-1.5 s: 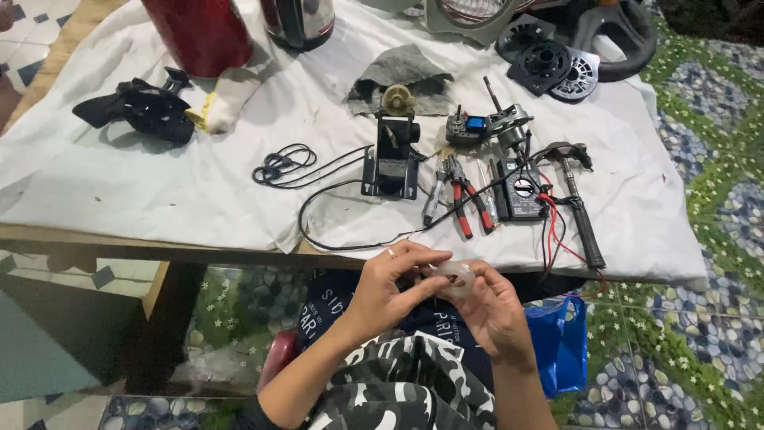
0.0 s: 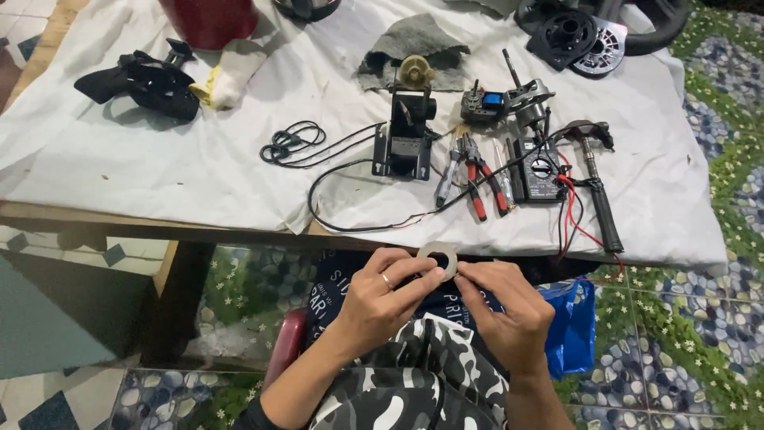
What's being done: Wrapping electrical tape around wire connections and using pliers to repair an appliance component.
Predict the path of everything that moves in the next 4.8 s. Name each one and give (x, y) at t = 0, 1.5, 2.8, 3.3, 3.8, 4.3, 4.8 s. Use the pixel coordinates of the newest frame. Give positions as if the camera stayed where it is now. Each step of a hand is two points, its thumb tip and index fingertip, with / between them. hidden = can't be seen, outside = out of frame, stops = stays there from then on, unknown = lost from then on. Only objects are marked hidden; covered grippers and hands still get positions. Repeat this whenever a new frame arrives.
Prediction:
roll of clear tape: (437, 262) (440, 292) (423, 299) (390, 269) (394, 278) (405, 276) (411, 278)
left hand: (427, 284)/(441, 271) (454, 311)/(448, 277) (439, 304)/(418, 292) (381, 261)/(384, 255) (392, 285)/(401, 271) (394, 275)/(408, 271) (416, 293)/(411, 277)
right hand: (459, 283)/(462, 268) (507, 292)/(510, 284) (558, 294)/(568, 287) (553, 283)/(559, 278) (500, 232)/(509, 237) (523, 261)/(551, 250) (515, 263)/(540, 229)

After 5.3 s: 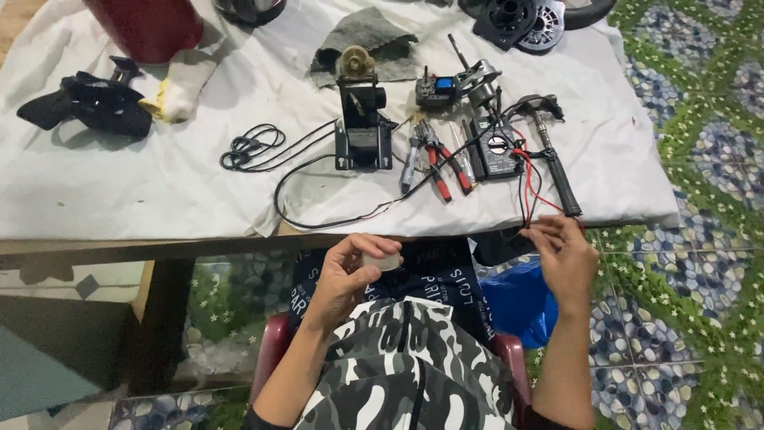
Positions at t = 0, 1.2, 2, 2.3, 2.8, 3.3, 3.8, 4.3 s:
right hand: (529, 233)/(538, 222) (603, 219)/(608, 219) (493, 228)/(506, 230) (516, 227)/(514, 225) (490, 246)/(491, 240) (477, 220)/(492, 225) (491, 220)/(493, 208) (494, 208)/(503, 171)

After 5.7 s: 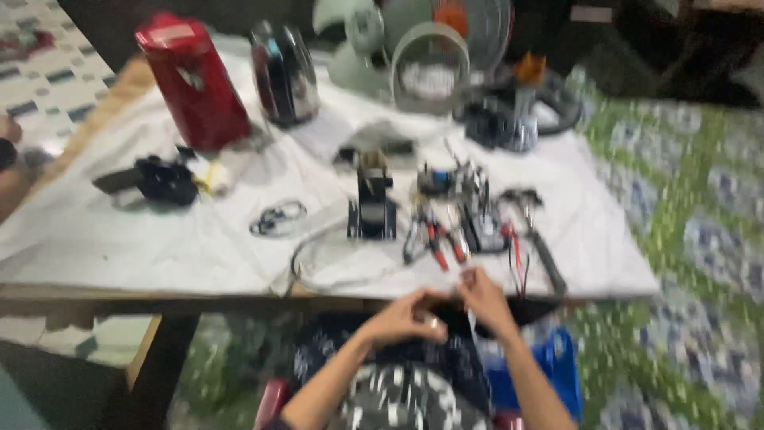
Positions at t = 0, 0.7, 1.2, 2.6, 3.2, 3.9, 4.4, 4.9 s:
roll of clear tape: (431, 322) (443, 327) hidden (426, 329) (451, 328) (447, 327) (438, 327) (438, 324)
left hand: (441, 337)/(446, 298) (449, 342)/(455, 275) (442, 346)/(447, 283) (438, 334)/(444, 283) (459, 326)/(467, 279) (453, 320)/(466, 271) (447, 324)/(465, 275) (451, 316)/(460, 274)
right hand: (460, 287)/(464, 278) (462, 279)/(474, 265) (477, 281)/(483, 272) (475, 288)/(467, 279) (473, 292)/(469, 286) (459, 296)/(456, 266) (471, 294)/(482, 265) (532, 301)/(537, 289)

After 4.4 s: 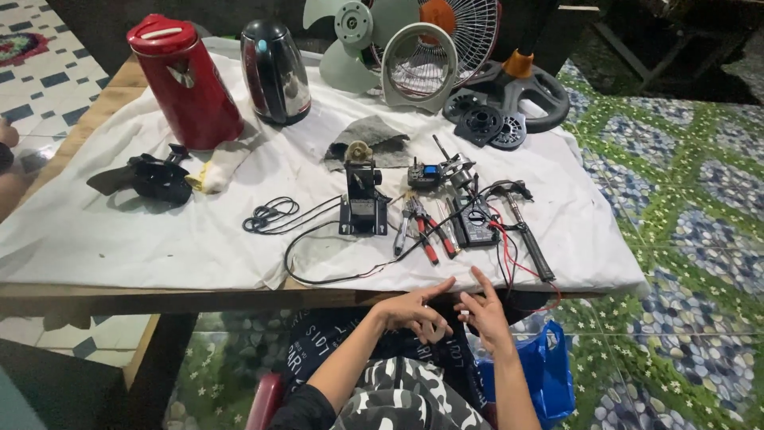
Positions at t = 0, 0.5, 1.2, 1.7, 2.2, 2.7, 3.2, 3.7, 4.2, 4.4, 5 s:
roll of clear tape: (430, 330) (430, 327) (432, 341) (439, 339) (430, 305) (425, 300) (424, 299) (426, 303) (422, 349) (417, 338) (394, 306)
left hand: (438, 326)/(455, 278) (442, 318)/(451, 277) (442, 334)/(457, 286) (454, 336)/(455, 296) (429, 303)/(438, 260) (416, 313)/(412, 293) (428, 326)/(411, 305) (436, 331)/(418, 315) (446, 374)/(411, 352) (420, 340)/(401, 301) (379, 278)/(381, 274)
right hand: (462, 297)/(473, 268) (521, 301)/(525, 290) (476, 287)/(479, 277) (470, 284)/(483, 266) (509, 282)/(520, 274) (435, 321)/(443, 296) (439, 324)/(445, 307) (453, 332)/(453, 331) (464, 349)/(463, 345) (454, 350)/(451, 342) (406, 303)/(410, 306)

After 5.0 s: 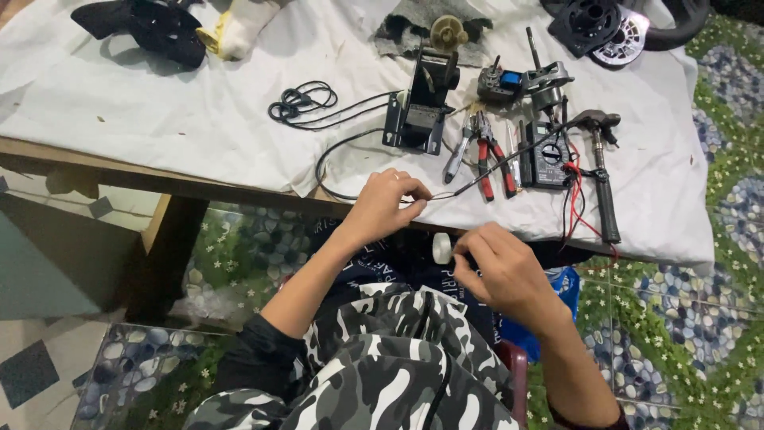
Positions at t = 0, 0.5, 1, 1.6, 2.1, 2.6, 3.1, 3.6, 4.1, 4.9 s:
roll of clear tape: (442, 248) (435, 215) (431, 225) (435, 222) (428, 215) (431, 219) (431, 226) (422, 215) (425, 217) (437, 220)
black spliced power cord: (425, 198) (439, 200) (441, 202) (439, 199) (433, 203) (434, 202) (435, 206) (430, 228) (434, 232) (436, 238)
left hand: (422, 204)/(424, 200) (431, 205)/(435, 203) (439, 212)/(433, 202) (438, 208)/(436, 203) (427, 206)/(426, 203) (429, 204)/(427, 199) (430, 205)/(429, 198) (418, 238)/(415, 227) (427, 245)/(430, 218) (433, 251)/(431, 241)
right hand: (457, 248)/(462, 253) (448, 197)/(456, 197) (448, 194)/(454, 190) (446, 196)/(449, 186) (430, 239)/(452, 226) (420, 219)/(436, 219) (434, 233)/(430, 232) (427, 233)/(429, 217) (435, 237)/(435, 230) (439, 222)/(444, 204)

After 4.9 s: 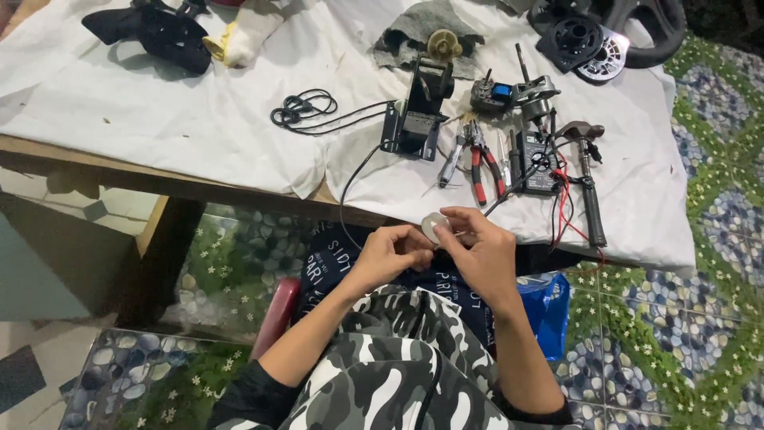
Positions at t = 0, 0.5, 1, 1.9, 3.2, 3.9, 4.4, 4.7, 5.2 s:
roll of clear tape: (436, 227) (442, 249) (423, 247) (430, 250) (447, 251) (431, 249) (430, 249) (435, 248) (448, 212)
black spliced power cord: (434, 245) (431, 232) (432, 251) (432, 262) (442, 233) (438, 262) (439, 263) (444, 263) (445, 235)
left hand: (431, 258)/(429, 248) (422, 237)/(424, 226) (414, 260)/(418, 250) (427, 277)/(432, 266) (432, 239)/(443, 224) (429, 268)/(419, 246) (430, 271)/(420, 250) (436, 272)/(435, 251) (437, 243)/(434, 222)
right hand: (437, 230)/(442, 211) (436, 268)/(449, 252) (435, 265)/(428, 256) (427, 261)/(435, 255) (441, 263)/(454, 256) (439, 268)/(434, 264) (442, 267)/(455, 261) (446, 268)/(465, 259) (448, 222)/(455, 215)

